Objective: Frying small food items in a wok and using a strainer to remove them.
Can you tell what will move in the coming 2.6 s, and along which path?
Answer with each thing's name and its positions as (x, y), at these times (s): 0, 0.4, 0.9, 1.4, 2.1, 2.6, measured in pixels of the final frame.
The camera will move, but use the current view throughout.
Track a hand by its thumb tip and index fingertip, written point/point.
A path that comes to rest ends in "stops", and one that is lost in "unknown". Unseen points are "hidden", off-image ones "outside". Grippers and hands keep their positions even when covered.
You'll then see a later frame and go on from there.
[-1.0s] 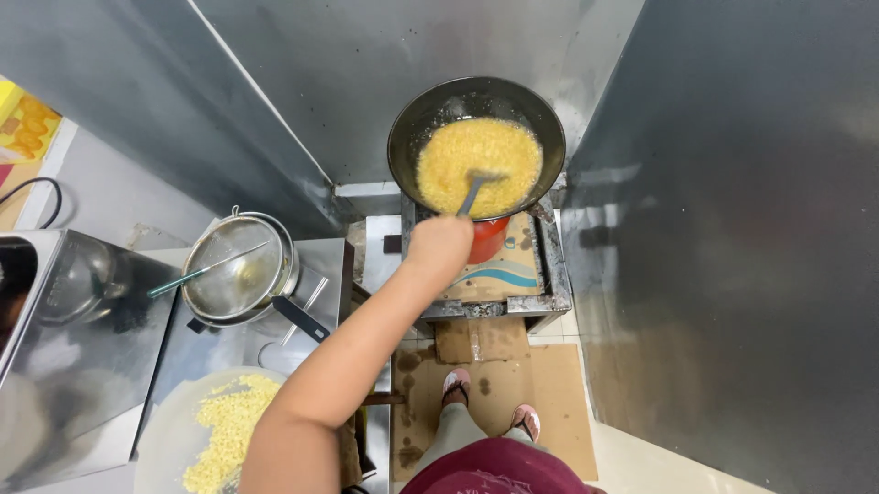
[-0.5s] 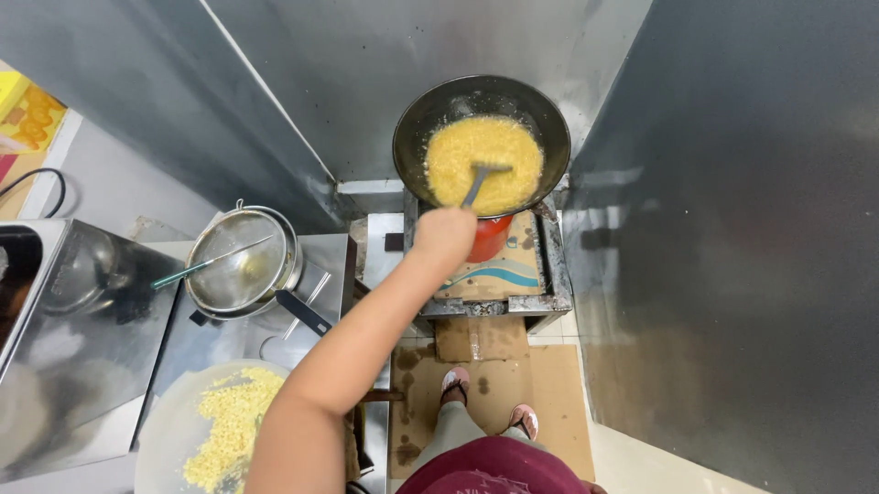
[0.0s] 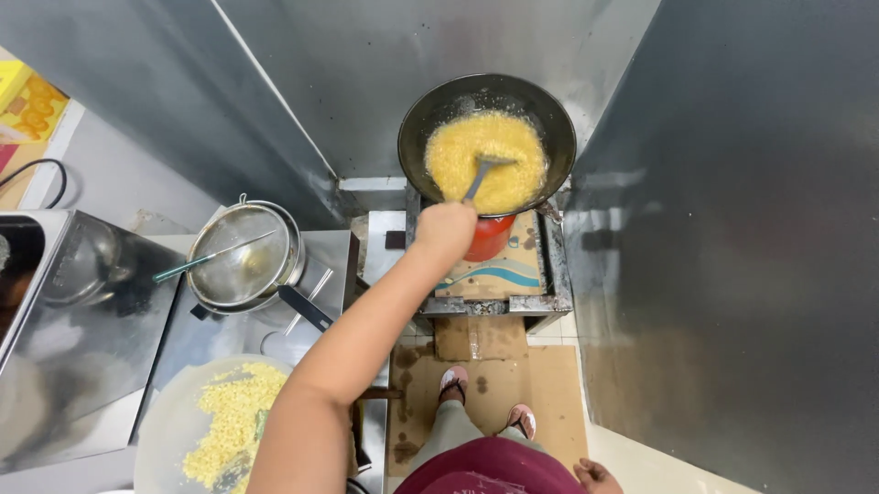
gray spatula: (477, 181) (476, 196) (480, 189) (483, 182) (474, 179) (513, 180)
left hand: (455, 221)/(461, 211) (456, 240)/(463, 243) (460, 224)/(466, 228) (463, 223)/(464, 222) (476, 229)/(475, 212) (545, 279)/(556, 249)
right hand: (573, 464)/(578, 461) (565, 454)/(569, 451) (569, 464)/(571, 460) (569, 464)/(571, 461) (523, 284)/(517, 268) (545, 213)/(542, 187)

